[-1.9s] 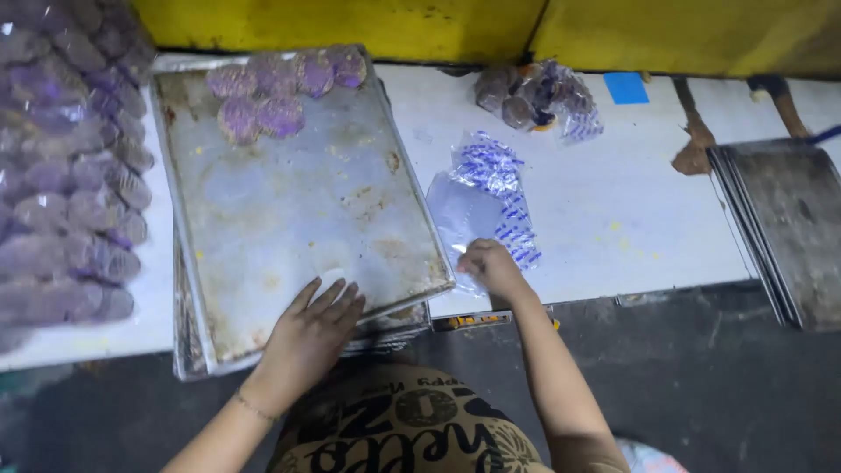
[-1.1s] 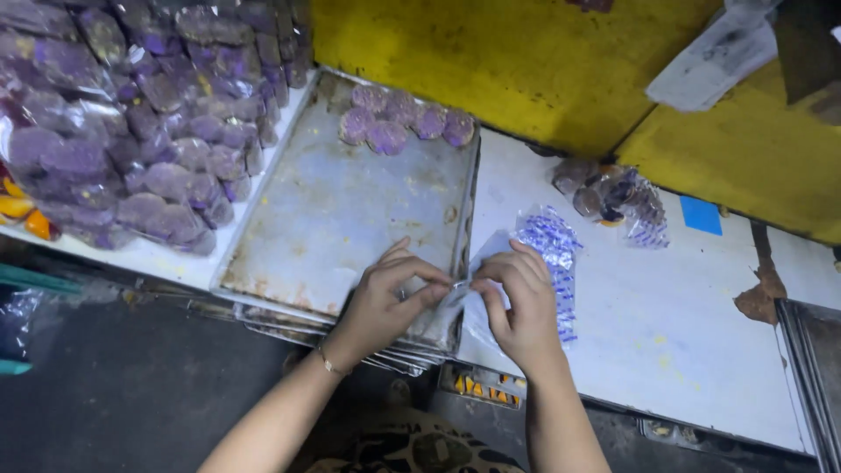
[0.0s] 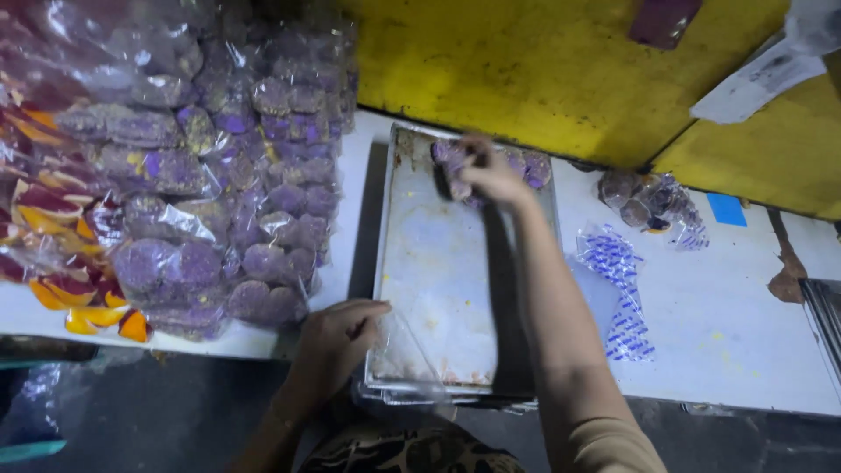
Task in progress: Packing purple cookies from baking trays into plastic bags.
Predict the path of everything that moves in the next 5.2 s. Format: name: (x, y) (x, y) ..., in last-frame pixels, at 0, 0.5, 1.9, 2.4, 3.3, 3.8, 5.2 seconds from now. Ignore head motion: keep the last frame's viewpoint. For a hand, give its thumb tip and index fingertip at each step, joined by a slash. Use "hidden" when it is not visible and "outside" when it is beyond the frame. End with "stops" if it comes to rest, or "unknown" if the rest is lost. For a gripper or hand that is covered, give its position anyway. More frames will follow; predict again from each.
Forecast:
clear plastic bag: (405, 357) (485, 360) (471, 372) (454, 347) (485, 299) (514, 296) (449, 260)
stack of purple cookies: (457, 171) (480, 178) (472, 230) (452, 247) (482, 294) (507, 307) (448, 267)
pair of purple cookies: (528, 168) (528, 168) (528, 168) (528, 168) (528, 168) (446, 160) (457, 244)
left hand: (371, 321)/(387, 308) (433, 347)/(462, 329) (427, 356)/(445, 336) (407, 321)/(428, 311) (483, 282)/(494, 251) (491, 291)/(499, 244) (437, 217)/(457, 219)
right hand: (460, 177)/(459, 142) (488, 191)/(481, 168) (469, 253)/(473, 209) (462, 272)/(457, 231) (495, 285)/(468, 284) (468, 190)/(427, 143) (483, 259)/(492, 216)

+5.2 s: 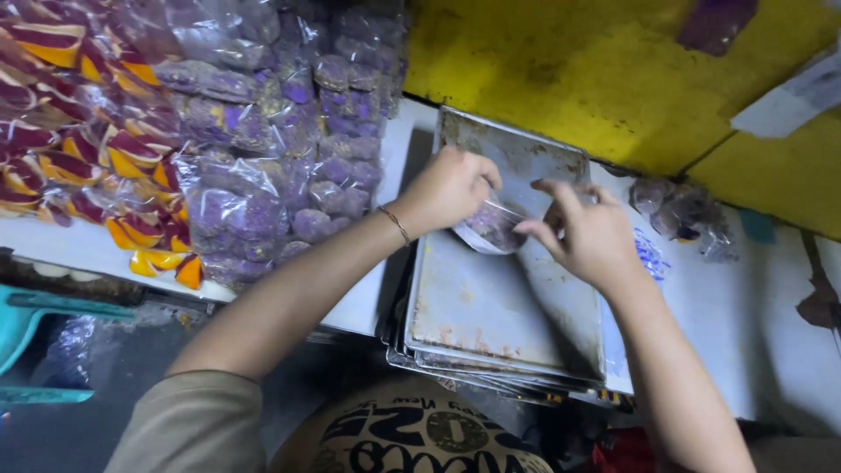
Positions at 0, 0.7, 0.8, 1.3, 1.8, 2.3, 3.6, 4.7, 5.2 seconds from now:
metal baking tray: (509, 250) (509, 250) (519, 241) (560, 245) (728, 271) (768, 293) (781, 347) stops
clear plastic bag: (489, 226) (324, 69) (315, 67) hidden hidden hidden hidden hidden hidden
clear plastic bag: hidden hidden hidden hidden hidden (580, 318) (582, 366) (422, 406) (513, 446)
left hand: (482, 183)/(501, 187) (342, 87)/(332, 87) (320, 91)/(322, 94) (440, 146)/(453, 103) (615, 336)/(610, 328) (586, 351)/(583, 338) (608, 417)/(579, 362) (391, 377)/(421, 367) (476, 423)/(494, 408)
right hand: (524, 226)/(536, 185) (500, 379)/(475, 395) (504, 361)/(474, 376) (535, 346)/(545, 336) (738, 372)/(738, 363) (754, 363)/(751, 364) (586, 359)/(584, 353) (562, 364)/(606, 317) (558, 349)/(561, 323)

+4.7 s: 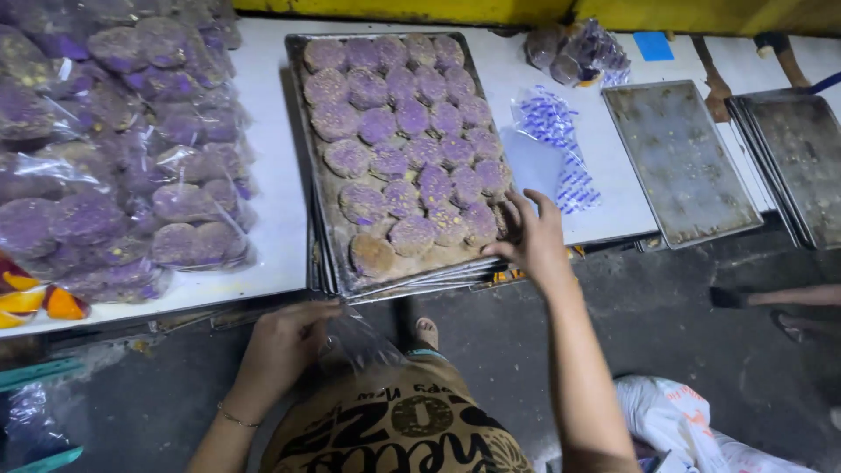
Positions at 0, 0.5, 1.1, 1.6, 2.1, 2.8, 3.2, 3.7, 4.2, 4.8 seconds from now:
clear plastic bag: (357, 344) (455, 344) (426, 345) (330, 345) (341, 321) (380, 277) (408, 266) (417, 250) (385, 256) (355, 197)
stack of purple cookies: (484, 223) (478, 214) (441, 227) (462, 224) (382, 248) (369, 262) (387, 262) (418, 263) (382, 268) (314, 223)
pair of purple cookies: hidden hidden hidden (385, 201) (385, 201) (385, 201) (385, 201) (390, 184) (395, 169) (372, 189)
left hand: (318, 330)/(343, 310) (415, 338)/(428, 318) (385, 362)/(405, 335) (286, 337)/(310, 320) (320, 304)/(345, 284) (342, 254)/(356, 218) (409, 279)/(413, 234) (387, 298)/(381, 231) (352, 261)/(359, 202) (327, 214)/(345, 166)
right hand: (482, 253)/(509, 193) (472, 241)/(465, 215) (465, 234)/(427, 217) (449, 244)/(473, 199) (382, 270)/(384, 219) (398, 267)/(362, 248) (392, 275)/(399, 278) (410, 200)/(384, 182) (414, 187)/(378, 145) (376, 226)/(370, 227)

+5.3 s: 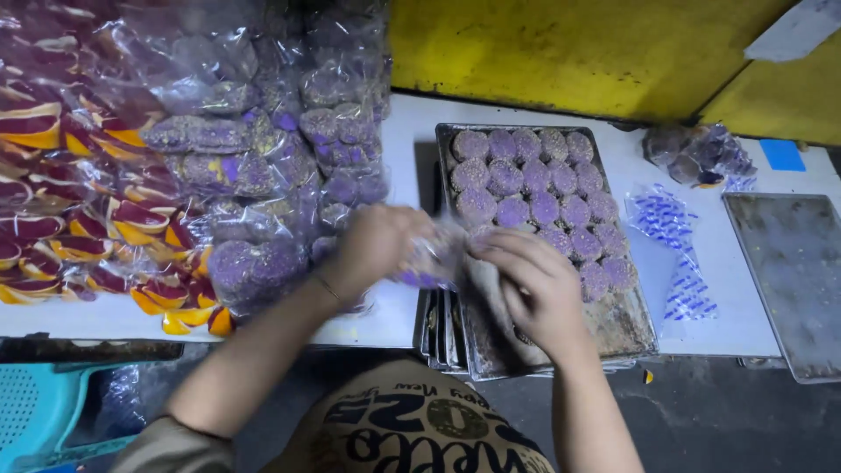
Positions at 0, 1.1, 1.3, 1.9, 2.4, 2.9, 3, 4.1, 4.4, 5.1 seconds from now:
clear plastic bag: hidden (690, 297) (743, 322) (529, 400) (453, 352) (468, 357) (484, 355) (534, 353) (519, 336) (501, 336)
stack of purple cookies: hidden (576, 276) (576, 276) (576, 276) (559, 278) (580, 269) (589, 261) (511, 296) (506, 299) (516, 310)
left hand: (412, 231)/(422, 231) (687, 283)/(715, 260) (737, 307)/(742, 309) (478, 381)/(484, 376) (413, 331)/(437, 320) (434, 329)/(453, 329) (444, 334)/(467, 333) (519, 371)/(513, 348) (490, 329)/(495, 310) (537, 309)/(559, 278)
right hand: (500, 265)/(471, 257) (699, 270)/(697, 273) (711, 335)/(772, 291) (578, 408)/(571, 410) (528, 296)/(538, 288) (566, 273)/(606, 247) (590, 270)/(613, 245) (555, 342)/(529, 285) (543, 326)/(508, 305) (533, 321)/(515, 317)

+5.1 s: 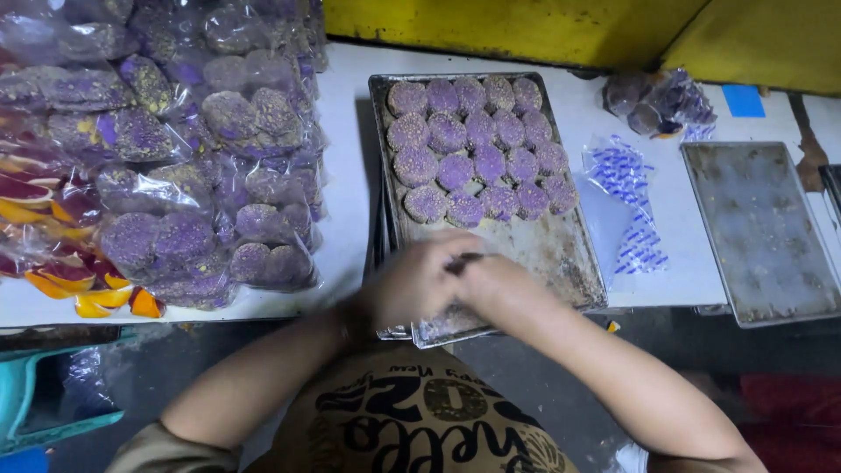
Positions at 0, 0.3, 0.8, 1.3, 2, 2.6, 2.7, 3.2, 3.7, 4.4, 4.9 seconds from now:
clear plastic bag: (444, 309) (463, 291) (496, 305) (456, 294) (340, 194) (244, 125) hidden hidden hidden hidden hidden
clear plastic bag: hidden hidden hidden hidden hidden (607, 245) (591, 244) (593, 250) (599, 281) (421, 286) (445, 302)
stack of purple cookies: (455, 282) (458, 287) (478, 297) (440, 292) (345, 202) hidden hidden hidden hidden hidden hidden
pair of purple cookies: (444, 206) (444, 206) (429, 213) (449, 260) (337, 183) hidden hidden hidden hidden hidden hidden
left hand: (468, 282)/(493, 248) (443, 291)/(457, 245) (471, 334)/(480, 272) (432, 283)/(434, 232) (302, 178)/(319, 169) (272, 169)/(236, 107) (365, 202)/(331, 153) (496, 246)/(498, 202) (595, 277)/(601, 269) (364, 263)/(377, 260) (396, 283)/(421, 266)
right hand: (485, 289)/(467, 286) (465, 270)/(460, 278) (461, 235)/(413, 212) (475, 269)/(448, 250) (459, 213)/(447, 185) (627, 242)/(634, 240) (613, 256)/(613, 247) (589, 265)/(589, 267) (631, 265)/(617, 273) (464, 256)/(451, 235) (483, 246)/(489, 218)

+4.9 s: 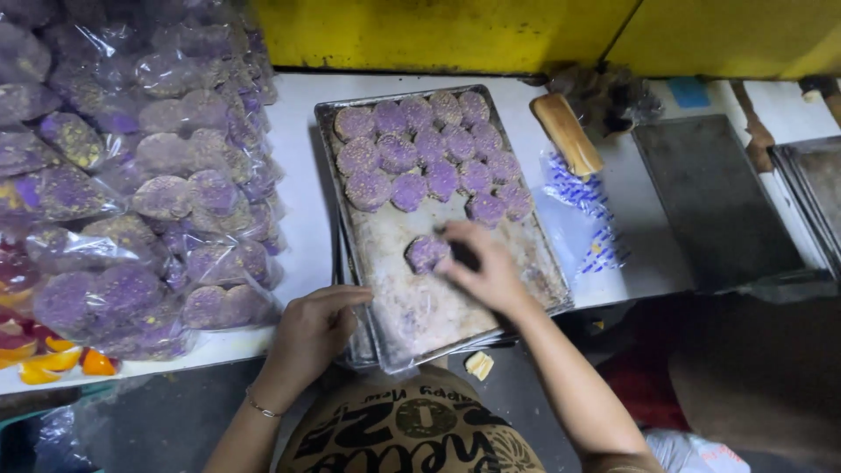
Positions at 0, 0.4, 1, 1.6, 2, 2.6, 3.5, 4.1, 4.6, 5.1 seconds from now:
clear plastic bag: (401, 328) (444, 323) (476, 353) (419, 334) (414, 331) (423, 313) (411, 311) (297, 265) (183, 234) (211, 243)
stack of purple cookies: (499, 205) (522, 187) (507, 160) (431, 275) (408, 307) (427, 322) (417, 325) (287, 280) (174, 242) hidden
pair of purple cookies: (388, 191) (388, 191) (388, 191) (388, 191) (388, 191) (376, 192) (394, 254) (322, 231) hidden hidden
left hand: (349, 314)/(373, 294) (411, 320)/(432, 300) (426, 353)/(448, 323) (391, 333)/(395, 299) (388, 295)/(418, 261) (379, 334)/(392, 272) (393, 290)/(377, 226) (312, 275)/(302, 224) (177, 232)/(179, 226) (363, 283)/(370, 258)
right hand: (438, 265)/(442, 236) (529, 183)/(536, 165) (501, 179)/(501, 135) (424, 295)/(421, 232) (422, 306)/(385, 280) (377, 211)/(360, 191) (434, 286)/(382, 260) (333, 255)/(337, 244) (471, 277)/(463, 269) (551, 254)/(552, 252)

